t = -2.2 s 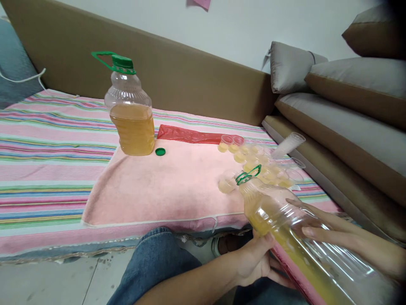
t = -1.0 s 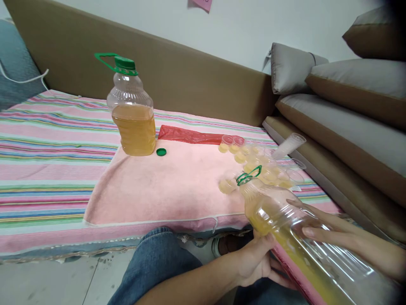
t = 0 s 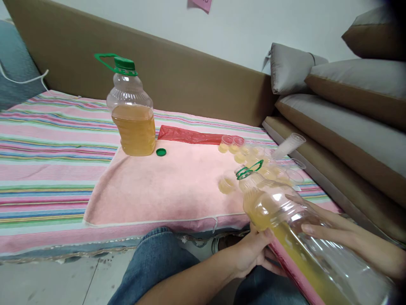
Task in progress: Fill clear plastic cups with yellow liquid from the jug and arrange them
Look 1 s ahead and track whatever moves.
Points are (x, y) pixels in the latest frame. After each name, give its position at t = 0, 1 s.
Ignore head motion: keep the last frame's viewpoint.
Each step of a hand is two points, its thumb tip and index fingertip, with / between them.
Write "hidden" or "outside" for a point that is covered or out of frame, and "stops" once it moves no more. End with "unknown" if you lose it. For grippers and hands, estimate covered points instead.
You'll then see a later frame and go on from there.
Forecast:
open plastic jug with green handle: (303, 241) (247, 202)
left hand: (270, 231)/(286, 229) (221, 235)/(217, 179)
right hand: (299, 222)/(285, 194) (250, 234)/(266, 177)

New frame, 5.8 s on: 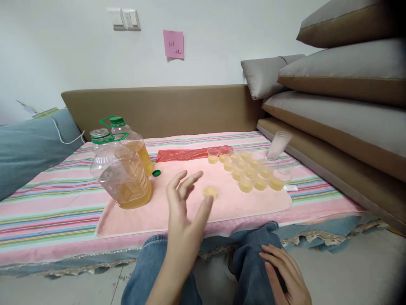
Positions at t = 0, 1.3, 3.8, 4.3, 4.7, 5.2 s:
clear plastic cup: (210, 191) (214, 161) (217, 165) stops
clear plastic cup: hidden hidden (282, 171) (282, 171) (282, 171) (297, 150)
left hand: (203, 194)/(186, 175) (219, 165)/(206, 152) unknown
right hand: (266, 265)/(259, 256) (218, 197)/(217, 196) (233, 188)/(228, 182) (295, 168)/(308, 164) (282, 166)/(300, 156) (291, 157)/(321, 141)

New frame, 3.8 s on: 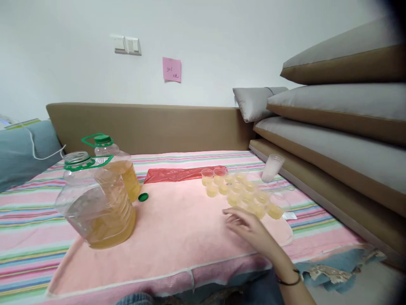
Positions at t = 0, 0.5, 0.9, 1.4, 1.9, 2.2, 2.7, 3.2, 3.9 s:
open plastic jug with green handle: (98, 203) (98, 203) (98, 203) (98, 203) (98, 203) (98, 203) (98, 203) (98, 203) (97, 212)
clear plastic cup: (280, 200) (280, 200) (280, 200) (296, 177) (215, 214) (206, 219) (205, 222) stops
right hand: (233, 222)/(227, 213) (295, 195)/(307, 190) (281, 191)/(297, 181) (290, 183)/(317, 169) (214, 221)/(227, 192) (206, 226)/(215, 198) (205, 230)/(216, 201) (150, 222)/(155, 197) (91, 230)/(112, 197)

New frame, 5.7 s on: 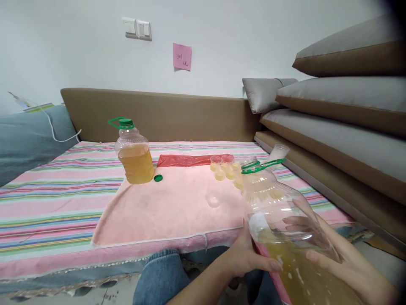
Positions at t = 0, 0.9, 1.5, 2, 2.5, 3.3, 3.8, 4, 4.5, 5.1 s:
open plastic jug with green handle: (292, 241) (297, 251) (288, 246) (284, 246) (279, 244) (281, 242) (279, 240) stops
left hand: (287, 274)/(276, 221) (271, 247)/(272, 225) (260, 240)/(276, 230) (253, 234)/(271, 228) (249, 232)/(270, 229) (247, 229)/(272, 227) stops
right hand: (301, 244)/(298, 202) (295, 242)/(287, 203) (284, 237)/(280, 204) (273, 229)/(270, 200) (270, 225)/(268, 201) (269, 223)/(263, 201) (264, 220)/(259, 200) stops

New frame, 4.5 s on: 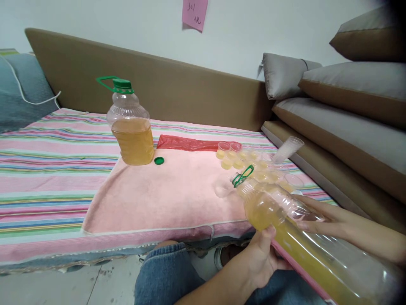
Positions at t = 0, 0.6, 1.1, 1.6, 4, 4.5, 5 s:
open plastic jug with green handle: (306, 241) (305, 240) (304, 239) (303, 238) (301, 236) (301, 236) (297, 231)
left hand: (270, 226)/(290, 223) (269, 226)/(288, 222) (270, 226)/(287, 221) (269, 226)/(287, 220) (268, 222)/(283, 217) (267, 222)/(283, 219) (266, 216)/(278, 213)

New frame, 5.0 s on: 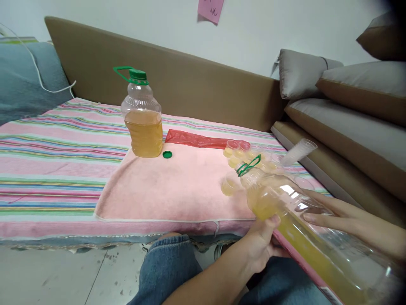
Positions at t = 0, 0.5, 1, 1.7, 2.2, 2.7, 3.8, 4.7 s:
open plastic jug with green handle: (309, 233) (303, 236) (225, 196) (135, 155) (139, 149) stops
clear plastic cup: (229, 185) (229, 185) (229, 185) (229, 185) (229, 185) (229, 185) (243, 168) (249, 167)
left hand: (277, 215)/(287, 214) (280, 223)/(264, 197) (219, 224)/(197, 164) (80, 188)/(96, 180) (116, 187)/(105, 176) (217, 194)/(211, 178) (250, 172)/(237, 158) (250, 171)/(237, 158)

